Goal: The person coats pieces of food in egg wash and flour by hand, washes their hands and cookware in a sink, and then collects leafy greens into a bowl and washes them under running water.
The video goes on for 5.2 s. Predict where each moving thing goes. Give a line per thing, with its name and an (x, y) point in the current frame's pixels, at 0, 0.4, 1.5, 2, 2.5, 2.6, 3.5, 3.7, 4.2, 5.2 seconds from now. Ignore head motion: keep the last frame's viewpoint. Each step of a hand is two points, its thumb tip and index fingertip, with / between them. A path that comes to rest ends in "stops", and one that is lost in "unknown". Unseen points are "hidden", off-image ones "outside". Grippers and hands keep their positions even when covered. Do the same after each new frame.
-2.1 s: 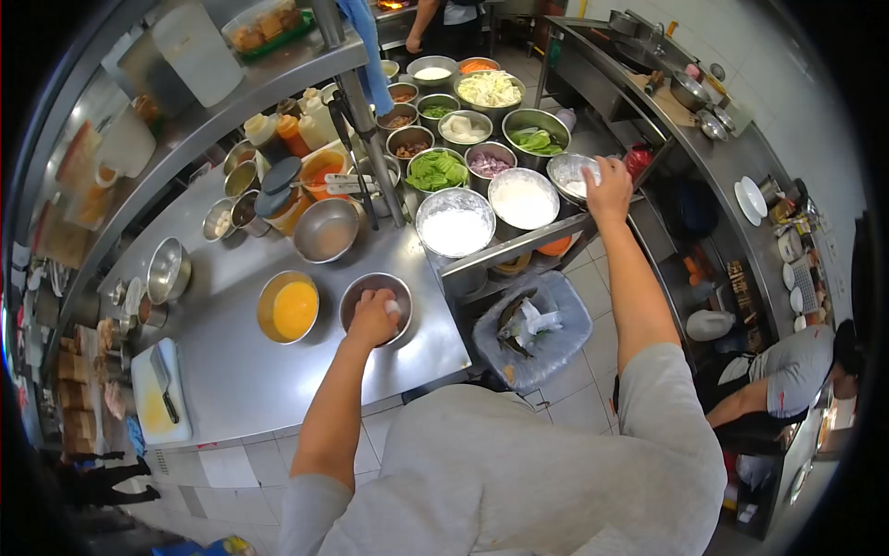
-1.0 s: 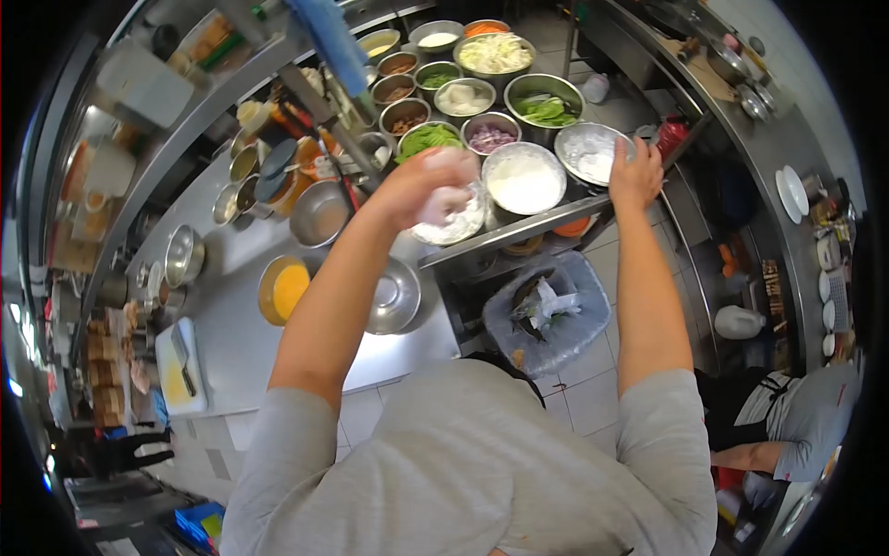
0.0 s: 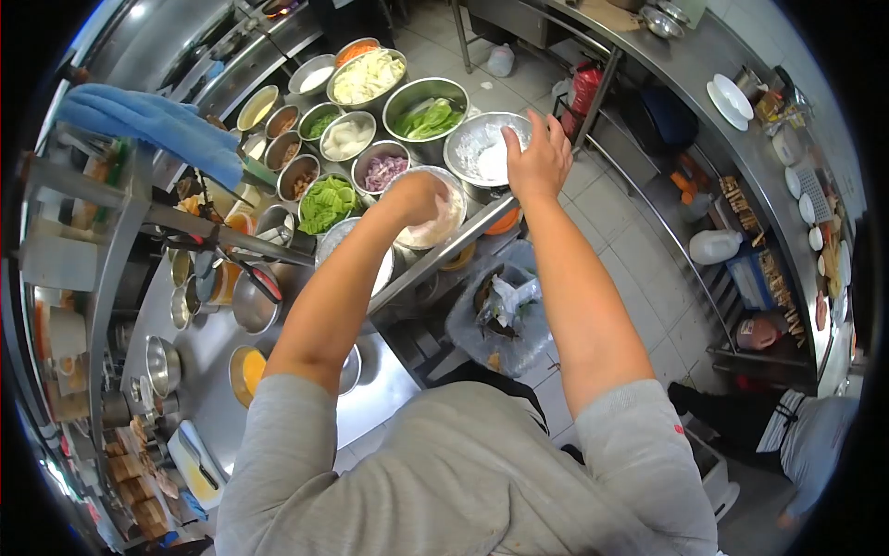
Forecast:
left hand: (432, 208)/(439, 197) (436, 211)/(428, 183) (423, 196)/(424, 189) (423, 209)/(427, 191) (431, 216)/(431, 190) (429, 224)/(434, 196) (415, 201)/(418, 175) (411, 207)/(423, 192) (432, 204)/(421, 194) (426, 222)/(420, 202)
right hand: (505, 126)/(533, 109) (505, 129)/(535, 110) (500, 130)/(526, 113) (504, 128)/(530, 111) (505, 128)/(531, 113) (505, 129)/(531, 113) (499, 130)/(521, 116) (501, 129)/(522, 116) (502, 130)/(519, 120) (504, 131)/(518, 124)

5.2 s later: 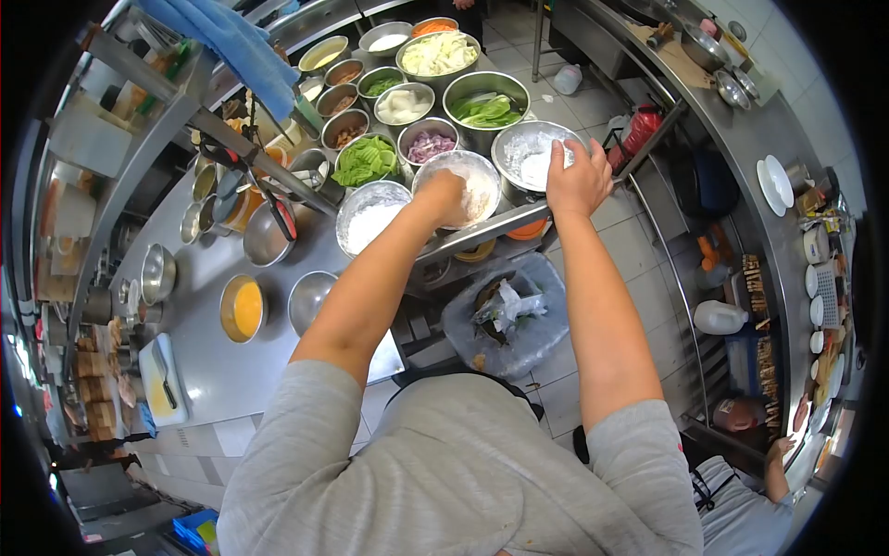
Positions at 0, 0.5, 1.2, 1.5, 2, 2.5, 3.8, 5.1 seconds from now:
handful of raw fillet pieces: (465, 199) (465, 194) (455, 186) (448, 189) (232, 257) (251, 304) (244, 306) (244, 306)
left hand: (458, 205)/(457, 185) (463, 175)/(460, 161) (467, 185)/(455, 165) (456, 184)/(438, 165) (210, 276)/(207, 258) (232, 306)/(229, 293) (464, 179)/(465, 166) (230, 289)/(231, 276)
right hand: (557, 142)/(572, 140) (558, 143)/(570, 142) (562, 143)/(573, 145) (562, 142)/(579, 141) (568, 357)/(584, 351) (490, 410)/(503, 405) (468, 171)/(472, 169) (464, 173)/(471, 165)

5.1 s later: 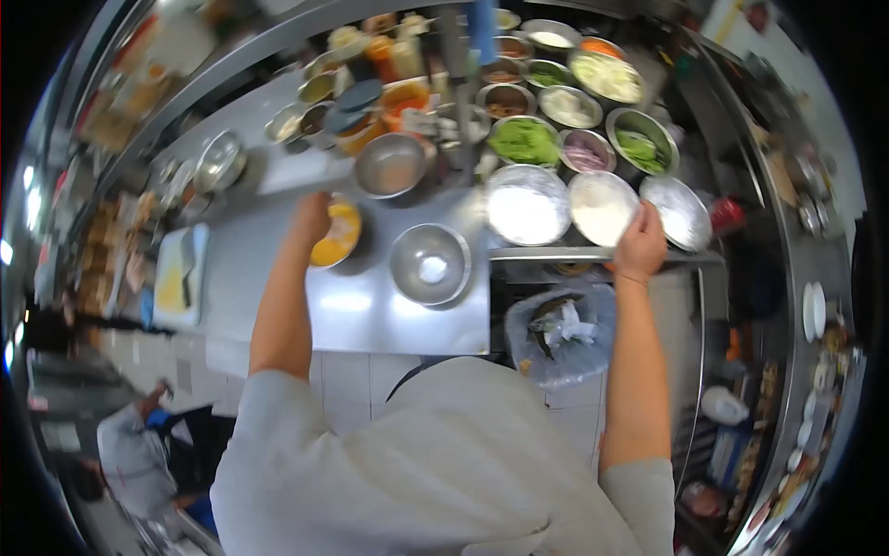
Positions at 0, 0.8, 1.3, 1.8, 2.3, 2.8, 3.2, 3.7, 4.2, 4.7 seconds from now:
left hand: (328, 206)/(333, 193) (595, 234)/(604, 230) (626, 227)/(628, 219) (638, 226)/(639, 212) (569, 202)/(562, 163) (314, 222)/(308, 211) (517, 288)/(504, 281) (578, 337)/(579, 331) (587, 326)/(585, 323) (606, 329)/(593, 324)
right hand: (640, 204)/(642, 198) (647, 220)/(652, 212) (656, 225)/(658, 220) (654, 225)/(662, 217) (654, 210)/(651, 202) (641, 208)/(646, 196) (630, 207)/(632, 195) (628, 208)/(632, 195) (623, 216)/(623, 202) (618, 221)/(616, 205)

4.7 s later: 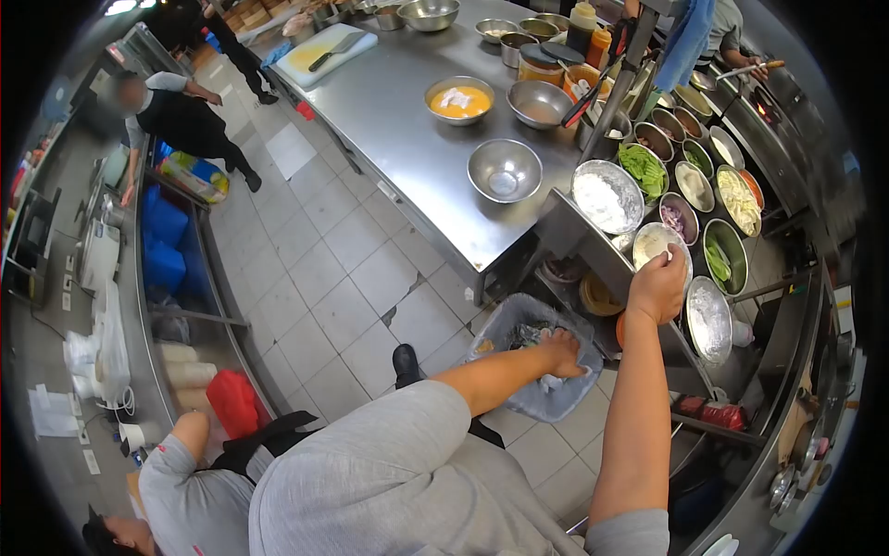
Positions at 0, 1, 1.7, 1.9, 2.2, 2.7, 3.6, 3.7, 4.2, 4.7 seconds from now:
small steel mixing bowl: (504, 171) (504, 171) (504, 171) (504, 171) (504, 171) (504, 171) (489, 139) (482, 126) (431, 86) (365, 41)
steel bowl of egg wash: (460, 101) (460, 101) (460, 101) (460, 101) (460, 101) (460, 101) (463, 104) (461, 101) (384, 72) (356, 60)
left hand: (578, 360)/(571, 349) (570, 364)/(566, 354) (574, 372)/(566, 358) (567, 365)/(563, 358) (558, 347)/(561, 347) (347, 312)/(342, 313) (429, 94)/(431, 105) (426, 93)/(426, 100) (357, 63)/(357, 71) (320, 59)/(325, 62)
right hand: (666, 250)/(673, 242) (665, 249)/(669, 242) (664, 248)/(669, 243) (664, 248)/(669, 244) (663, 249)/(669, 244) (661, 251)/(669, 251) (471, 157)/(476, 155) (462, 144)/(467, 141) (421, 106)/(440, 92) unknown

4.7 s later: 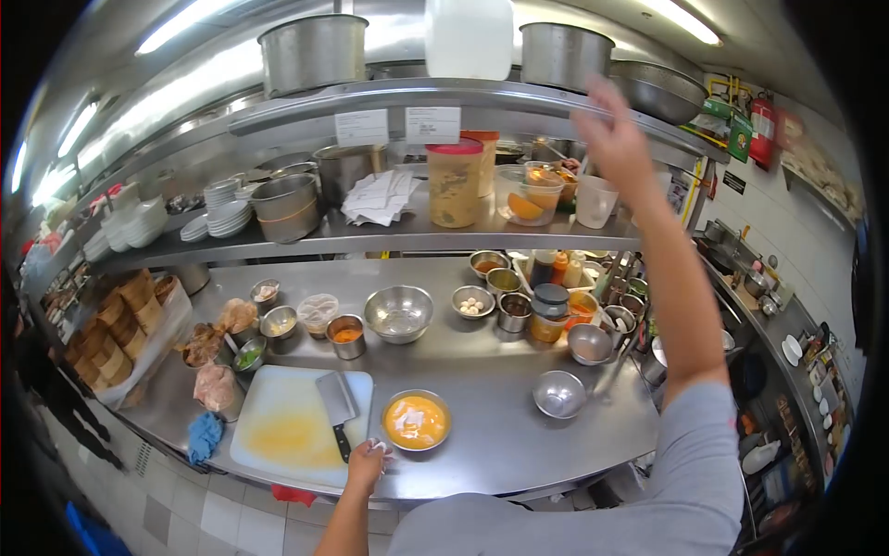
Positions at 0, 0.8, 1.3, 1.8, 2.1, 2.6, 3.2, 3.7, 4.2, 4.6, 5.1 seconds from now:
steel pot of breadcrumbs: (565, 58) (568, 349) (509, 429) (490, 425) (491, 424) (521, 437) (521, 436) (490, 419) stops
coated fillet piece: hidden hidden hidden hidden hidden hidden hidden (399, 414) (402, 417) (461, 409) (472, 417)
left hand: (380, 444)/(384, 444) (321, 474)/(320, 467) (376, 486)/(368, 479) (426, 480)/(410, 468) (426, 424)/(422, 415) (415, 417)/(415, 411) (422, 410)/(417, 398) (397, 409)/(397, 401) (399, 409)/(395, 401) (452, 399)/(449, 386) (415, 413)/(412, 404)
right hand: (577, 115)/(589, 88) (606, 373)/(611, 361) (531, 454)/(538, 441) (561, 428)/(560, 410) (495, 437)/(480, 418) (517, 458)/(496, 442) (513, 462)/(494, 440) (479, 440)/(462, 420) (467, 431)/(455, 417) (481, 398)/(477, 391) (479, 412)/(481, 404)

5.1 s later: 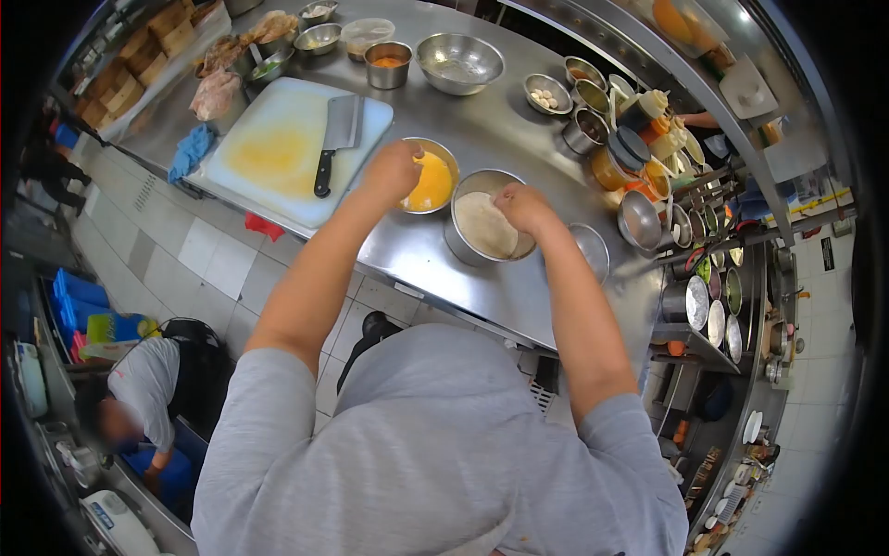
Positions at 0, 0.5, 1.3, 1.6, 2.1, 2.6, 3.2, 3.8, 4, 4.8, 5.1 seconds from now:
coated fillet piece: (481, 202) (487, 217) (471, 228) (474, 233) (479, 235) (511, 201) (569, 264) stops
coated fillet piece: hidden hidden hidden hidden hidden hidden (405, 165) (400, 165) (408, 168) (485, 252) hidden
left hand: (416, 163)/(419, 151) (384, 165)/(383, 155) (387, 163)/(385, 155) (394, 166)/(392, 159) (403, 181)/(403, 177) (417, 189)/(420, 176) (405, 162)/(413, 148) (397, 165)/(405, 153) (400, 164)/(410, 154) (429, 160)/(434, 150) (406, 185)/(410, 180)
right hand: (493, 202)/(500, 195) (490, 228)/(493, 205) (479, 201)/(476, 209) (474, 222)/(477, 231) (475, 246)/(488, 234) (513, 197)/(513, 196) (576, 249)/(586, 244) (442, 250)/(455, 220) (445, 247)/(459, 229) (492, 196)/(504, 196) (484, 226)/(486, 229)

